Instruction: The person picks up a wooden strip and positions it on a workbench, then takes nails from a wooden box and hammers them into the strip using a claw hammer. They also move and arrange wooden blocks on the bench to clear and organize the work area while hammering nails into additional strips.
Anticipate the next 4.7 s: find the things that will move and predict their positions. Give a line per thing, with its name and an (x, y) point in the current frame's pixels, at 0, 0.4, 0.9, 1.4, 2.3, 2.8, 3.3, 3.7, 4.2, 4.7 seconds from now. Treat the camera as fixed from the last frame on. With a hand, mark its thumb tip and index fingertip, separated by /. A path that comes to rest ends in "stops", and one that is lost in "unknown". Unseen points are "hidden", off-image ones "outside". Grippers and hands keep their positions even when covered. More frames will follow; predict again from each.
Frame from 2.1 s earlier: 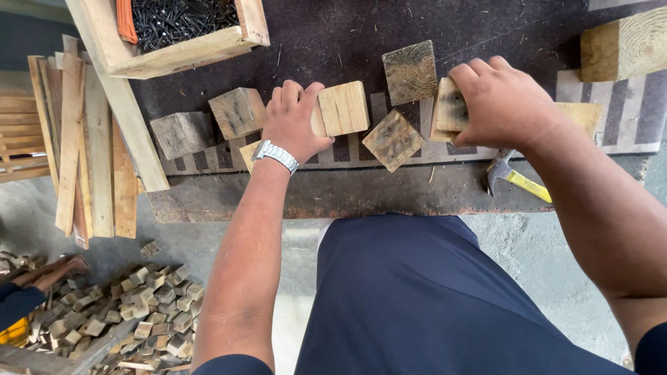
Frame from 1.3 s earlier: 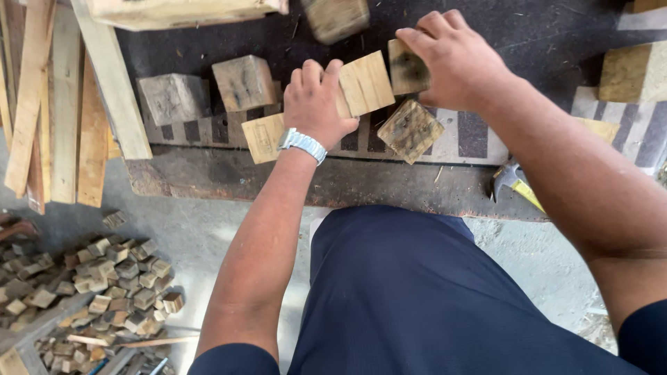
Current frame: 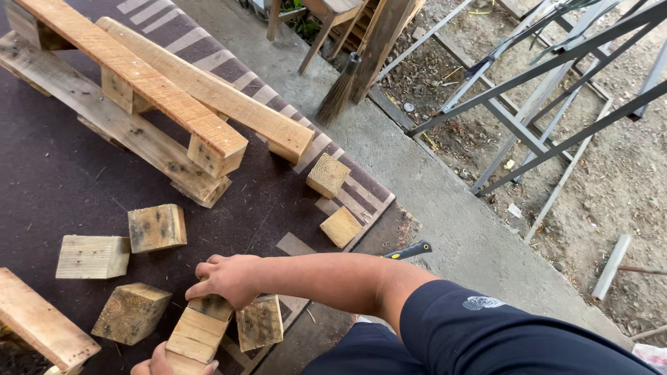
pale pinkish wooden block: (183, 365) (175, 361) stops
brown wooden block with a dark stain: (213, 304) (220, 292) (229, 285) (228, 262) (235, 284) (234, 283) (235, 272) (239, 274) (234, 281) (234, 284)
left hand: (213, 358)/(166, 345) (207, 355)/(162, 334) (209, 360)/(148, 348) (210, 358)/(150, 347) stops
right hand: (238, 310)/(187, 301) (230, 299)/(179, 295) (236, 303)/(183, 288) (215, 282)/(192, 249) (239, 300)/(199, 277) (244, 301)/(200, 275) (241, 310)/(198, 272) (245, 301)/(188, 286) (238, 313)/(186, 288) (242, 309)/(188, 285)

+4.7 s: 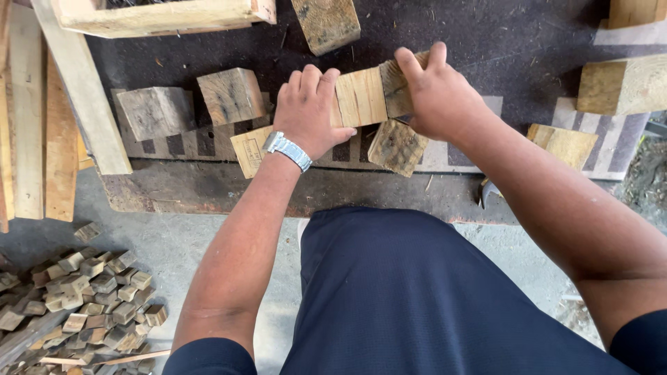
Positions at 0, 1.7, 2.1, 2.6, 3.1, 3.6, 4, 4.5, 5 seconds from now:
pale pinkish wooden block: (330, 105) (325, 105) (326, 107) (331, 109) (326, 106) (335, 109) (312, 142) (312, 224) (309, 228)
light wooden block with streaked grain: (361, 97) (357, 94) (356, 95) (361, 98) (361, 98) (367, 100) (348, 127) (339, 218) (335, 225)
brown wooden block with a dark stain: (401, 87) (458, 35) (458, 35) (458, 35) (458, 35) (458, 35) (458, 35) hidden hidden
pale grey rough-sawn wooden block: hidden hidden (417, 55) (407, 90) (405, 89) (408, 87) (408, 87) (408, 87) hidden
yellowish wooden block with ring grain: (621, 85) (621, 85) (621, 85) (621, 85) (621, 85) (622, 86) (505, 128) (424, 214) (361, 242)
left hand: (351, 136)/(333, 69) (334, 131)/(326, 69) (340, 132)/(325, 67) (345, 134)/(330, 72) (348, 134)/(334, 73) (352, 137)/(342, 80) (333, 166)/(313, 113) (323, 246)/(317, 202) (319, 249)/(315, 210)

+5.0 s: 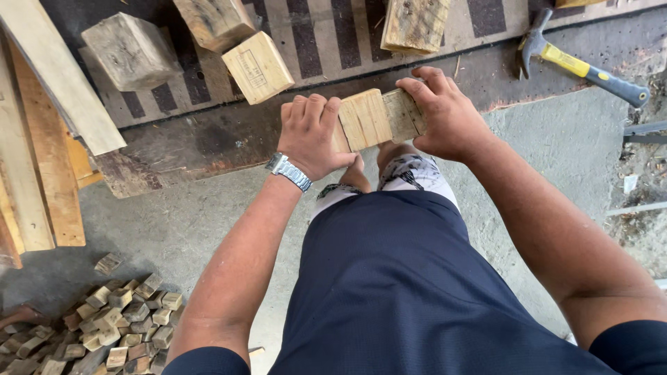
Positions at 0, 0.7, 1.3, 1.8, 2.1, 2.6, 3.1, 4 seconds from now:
yellowish wooden block with ring grain: (403, 114) (458, 77) outside outside outside hidden hidden hidden
weathered brown wooden block: hidden hidden hidden hidden hidden (425, 107) (406, 103) (412, 105)
left hand: (352, 157)/(337, 103) (352, 152)/(336, 98) (353, 149)/(335, 96) (350, 147)/(331, 92) (350, 147)/(330, 91) (351, 148)/(339, 92) stops
right hand: (417, 140)/(403, 82) (464, 113)/(475, 47) (419, 43)/outside unknown

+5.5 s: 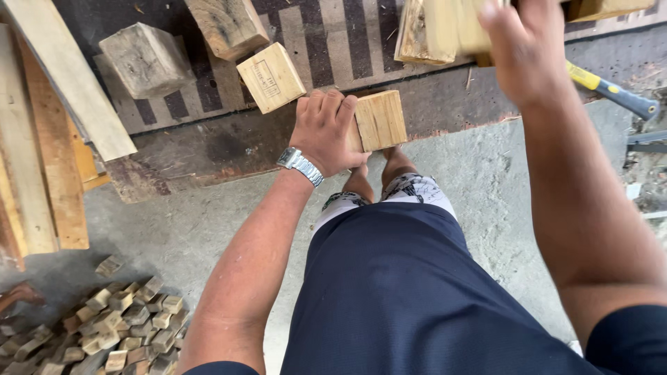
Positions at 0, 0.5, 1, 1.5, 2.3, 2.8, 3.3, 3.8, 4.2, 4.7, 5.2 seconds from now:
pale pinkish wooden block: (349, 129) (347, 129) (346, 128) (349, 131) (331, 136) (305, 143) (267, 156) (252, 160) stops
light wooden block with streaked grain: (380, 121) (382, 121) (381, 122) (384, 126) (383, 125) (383, 125) (383, 125) (381, 116) (373, 130) (355, 128) (355, 128)
pale grey rough-sawn wooden block: (461, 26) (452, 93) (432, 125) (420, 118) (425, 116) (433, 119) (472, 119) (465, 107) stops
claw hammer with yellow and black handle: (590, 80) (590, 80) (590, 80) (590, 80) (590, 80) (590, 80) (590, 80) (590, 80) (590, 74) (545, 122) (510, 158)
long pale wooden strip: (71, 75) (71, 75) (71, 75) (71, 75) (71, 75) (71, 75) (71, 75) (71, 75) (71, 75) (71, 75) outside
left hand: (361, 157)/(353, 102) (368, 159)/(356, 103) (364, 158)/(355, 102) (367, 162)/(359, 107) (353, 170)/(332, 102) (298, 174)/(295, 121) (312, 175)/(270, 139) (387, 152)/(363, 100) (374, 164)/(365, 99) (303, 170)/(293, 156) (124, 113)/(81, 118)
right hand: (486, 26)/(491, 3) (438, 125)/(491, 65) (439, 106)/(454, 88) (425, 100)/(437, 87) (439, 141)/(436, 84) (465, 136)/(427, 94) (488, 146)/(493, 93) (491, 141)/(510, 74) (566, 100)/(590, 55) (529, 125)/(539, 124) (475, 159)/(486, 158)

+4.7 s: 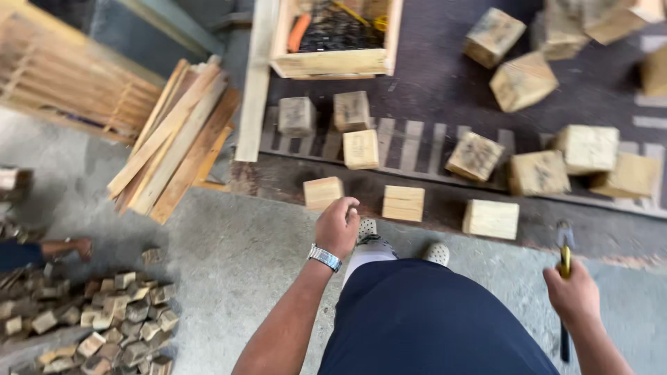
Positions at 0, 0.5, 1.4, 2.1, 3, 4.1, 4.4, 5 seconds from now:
claw hammer with yellow and black handle: (565, 271) (529, 292) hidden (410, 367) outside (493, 370) outside (517, 276)
long pale wooden strip: (256, 78) (247, 74) (273, 65) (406, 196) (411, 208) (414, 210) (417, 211) (423, 211)
left hand: (355, 209)/(352, 199) (267, 143)/(243, 137) (256, 150)/(242, 125) (320, 203)/(330, 173) (471, 230)/(485, 196) (478, 238)/(491, 199) (482, 239)/(493, 197) (480, 238)/(496, 201)
right hand: (550, 268)/(561, 273) (496, 281)/(508, 286) unknown

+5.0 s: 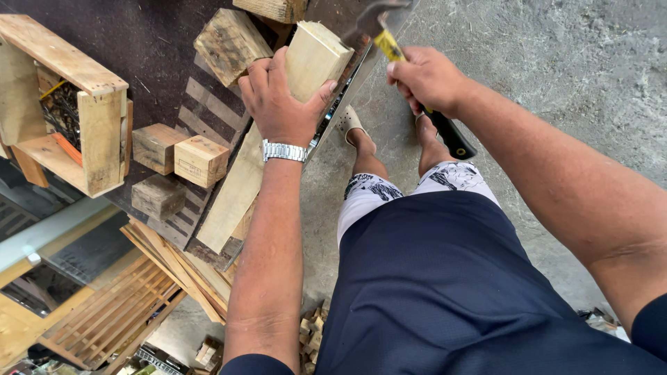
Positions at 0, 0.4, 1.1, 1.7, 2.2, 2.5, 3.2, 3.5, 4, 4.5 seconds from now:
claw hammer with yellow and black handle: (401, 65) (400, 60) (382, 47) (379, 45) (378, 44) (403, 47) (407, 65) (419, 85) (405, 76) (467, 96)
left hand: (333, 87)/(283, 49) (339, 86)/(285, 47) (339, 86)/(284, 44) (338, 85)/(285, 44) (337, 86)/(285, 43) (333, 88)/(284, 43) (331, 88)/(284, 44) (333, 87)/(284, 44) (333, 87)/(284, 44) (278, 80)/(240, 49)
right hand: (392, 67)/(393, 80) (394, 64)/(392, 80) (375, 48)/(375, 67) (372, 44)/(372, 63) (371, 42)/(371, 62) (395, 52)/(396, 63) (404, 77)/(408, 83) (417, 96)/(406, 82) (412, 79)/(399, 66) (468, 109)/(466, 91)

